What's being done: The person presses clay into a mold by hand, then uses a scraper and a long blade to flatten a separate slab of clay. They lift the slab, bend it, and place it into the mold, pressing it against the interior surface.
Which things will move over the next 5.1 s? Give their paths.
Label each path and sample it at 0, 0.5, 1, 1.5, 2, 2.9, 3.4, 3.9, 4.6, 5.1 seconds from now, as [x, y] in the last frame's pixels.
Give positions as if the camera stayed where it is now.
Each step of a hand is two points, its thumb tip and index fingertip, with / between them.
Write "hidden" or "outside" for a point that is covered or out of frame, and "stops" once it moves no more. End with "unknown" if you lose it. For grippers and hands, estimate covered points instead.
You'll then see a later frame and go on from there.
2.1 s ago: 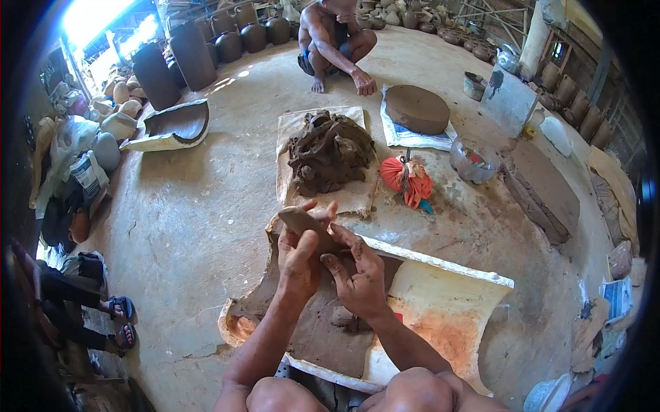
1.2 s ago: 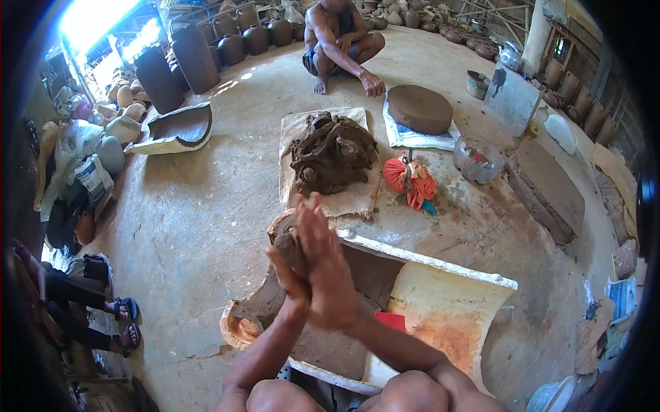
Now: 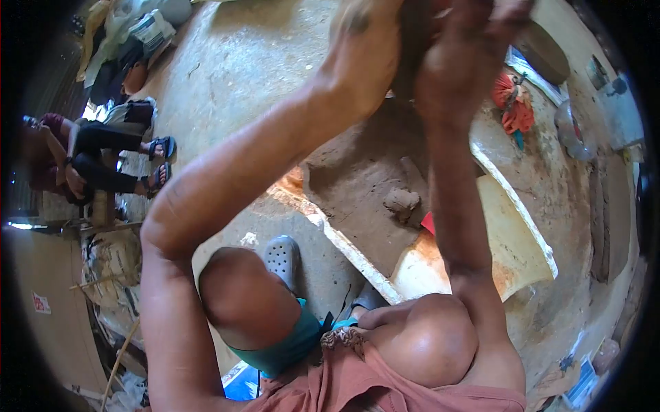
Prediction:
thick clay coil: [412, 46] [321, 90] [264, 171] [273, 173] [273, 171] [282, 180] [283, 181] [288, 183] stops
left hand: outside [211, 128]/[202, 115] [321, 188]/[262, 193] [307, 180]/[265, 188] [287, 176]/[263, 167] [275, 171]/[269, 160] [271, 161]/[268, 156] [275, 158]/[273, 153] [279, 153]/[283, 152] [276, 151]/[286, 147]
right hand: outside [331, 93]/[331, 37] [272, 173]/[236, 146] [268, 174]/[240, 149] [265, 168]/[251, 147] [267, 155]/[276, 139] [270, 154]/[263, 140] [280, 153]/[276, 147] [275, 173]/[289, 137] [285, 178]/[289, 138]

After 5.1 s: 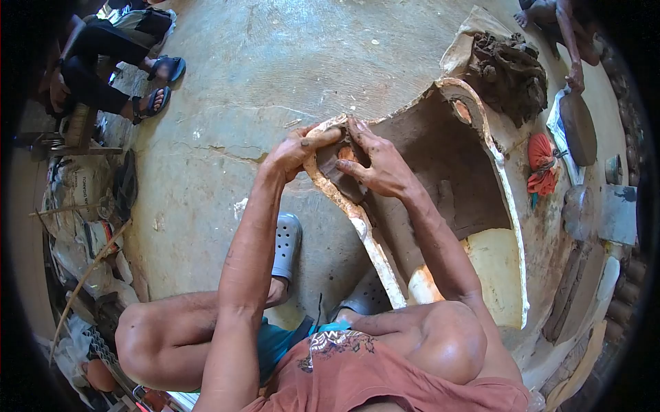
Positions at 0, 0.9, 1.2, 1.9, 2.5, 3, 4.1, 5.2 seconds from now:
left hand: [339, 129]/[343, 125] [337, 149]/[333, 144] [337, 157]/[334, 147] [329, 120]/[339, 126] [306, 124]/[326, 128] [312, 126]/[329, 128] [296, 150]/[315, 131] [359, 200]/[328, 166]
right hand: [338, 165]/[353, 117] [335, 179]/[355, 117] [335, 185]/[354, 120] [332, 144]/[341, 95] [324, 134]/[353, 117] [349, 112]/[354, 130] [319, 165]/[328, 90] [339, 189]/[327, 115]

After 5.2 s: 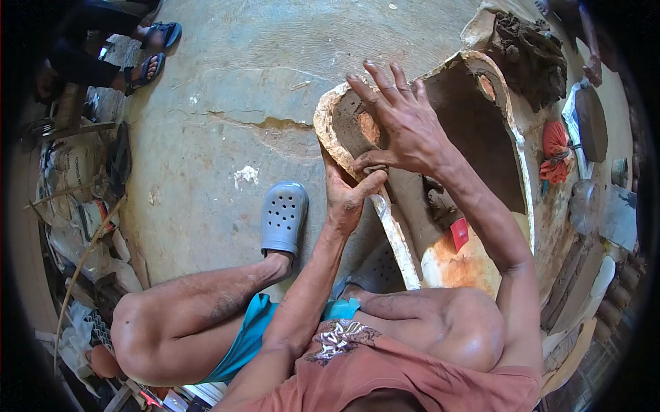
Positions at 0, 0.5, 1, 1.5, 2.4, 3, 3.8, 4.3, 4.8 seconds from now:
lump of clay scraps: [438, 198] [438, 198] [438, 198] [438, 198] [446, 193] [450, 183] [455, 175] [439, 171] [494, 198]
left hand: [379, 172]/[343, 132] [311, 156]/[348, 130] [386, 154]/[355, 126] [378, 151]/[360, 129] [342, 137]/[341, 125] [360, 133]/[366, 124] [346, 133]/[353, 121] [315, 110]/[335, 92] [420, 120]/[363, 63]
right hand: [356, 159]/[348, 75] [363, 183]/[398, 162] [421, 167]/[431, 177] [397, 169]/[397, 160] [428, 204]/[470, 176] [445, 199]/[469, 184] [448, 179]/[465, 164] [438, 189]/[454, 161] [484, 196]/[510, 194]

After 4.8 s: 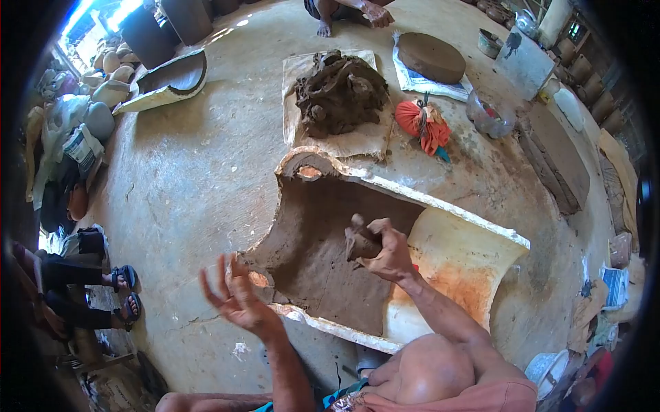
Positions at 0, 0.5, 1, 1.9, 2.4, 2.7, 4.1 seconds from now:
lump of clay scraps: [362, 242] [327, 243] [361, 227] hidden hidden hidden hidden
red plastic scraper: [415, 268] [415, 268] [415, 268] [403, 271] [477, 385] hidden hidden
left hand: [229, 280]/[196, 273] [287, 228]/[310, 209] [281, 219]/[298, 158] [251, 232]/[253, 220] [188, 325]/[199, 308] unknown
right hand: [356, 249]/[371, 226] [333, 263]/[350, 201] [360, 250]/[368, 184] [413, 277]/[412, 256] [485, 396]/[493, 368] unknown

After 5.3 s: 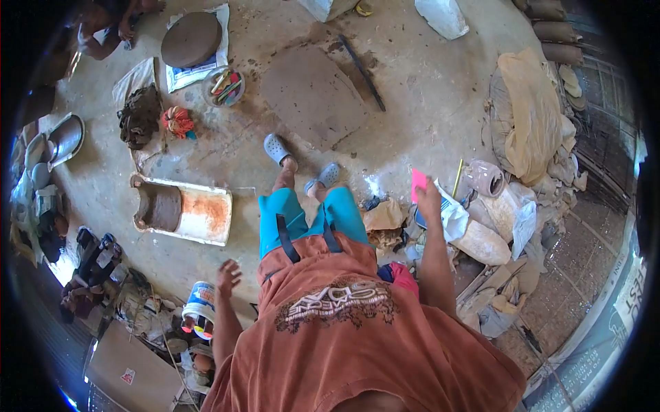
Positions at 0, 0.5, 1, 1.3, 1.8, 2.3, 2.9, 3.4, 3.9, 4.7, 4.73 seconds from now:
red plastic scraper: [419, 184] [440, 188] [411, 71] [259, 72] [269, 64] [278, 57] [269, 76] [267, 93] [326, 150] [307, 120] [311, 123]
left hand: [231, 259]/[231, 257] [229, 94]/[225, 91] [289, 129]/[283, 128] [295, 103]/[292, 100] [264, 96]/[261, 94] [282, 100]/[279, 99] [299, 102]/[297, 101] [314, 114]/[314, 113] [323, 136]/[325, 133] stops
right hand: [418, 181]/[423, 172] [438, 186]/[440, 180] [415, 71]/[409, 63] [264, 71]/[261, 70] [223, 85]/[223, 85] [278, 57]/[278, 52] [273, 79]/[273, 77] [272, 89]/[268, 89] [331, 150]/[328, 149] [313, 117]/[307, 116] [317, 122]/[311, 120]

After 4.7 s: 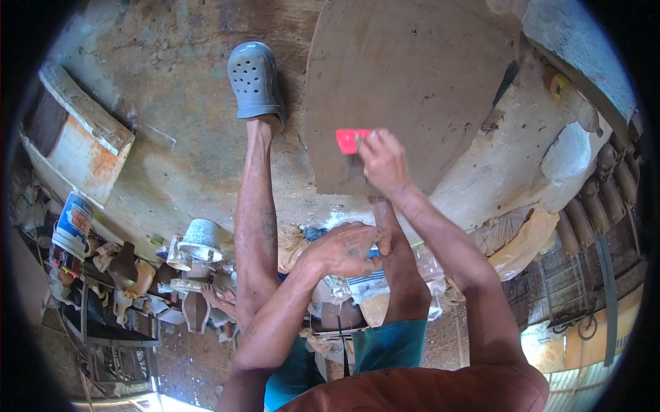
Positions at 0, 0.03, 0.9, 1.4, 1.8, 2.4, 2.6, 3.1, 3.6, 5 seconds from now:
red plastic scraper: [353, 141] [352, 151] [378, 142] [411, 112] [417, 105] [489, 41] [475, 80] [436, 174] [488, 48] [344, 176]
left hand: [374, 263]/[381, 249] [374, 263]/[381, 249] [375, 255]/[385, 241] [375, 257]/[382, 244] [384, 250]/[387, 241] [394, 240]/[392, 231] [391, 238]/[390, 230] [388, 241]/[393, 233] [393, 239]/[399, 230] [361, 263]/[359, 256]
right hand: [367, 150]/[360, 136] [365, 161]/[358, 147] [396, 152]/[386, 139] [429, 123]/[423, 112] [434, 115]/[428, 102] [505, 54]/[501, 43] [493, 86]/[488, 79] [437, 177]/[436, 171] [502, 68]/[499, 53] [340, 191]/[350, 176]

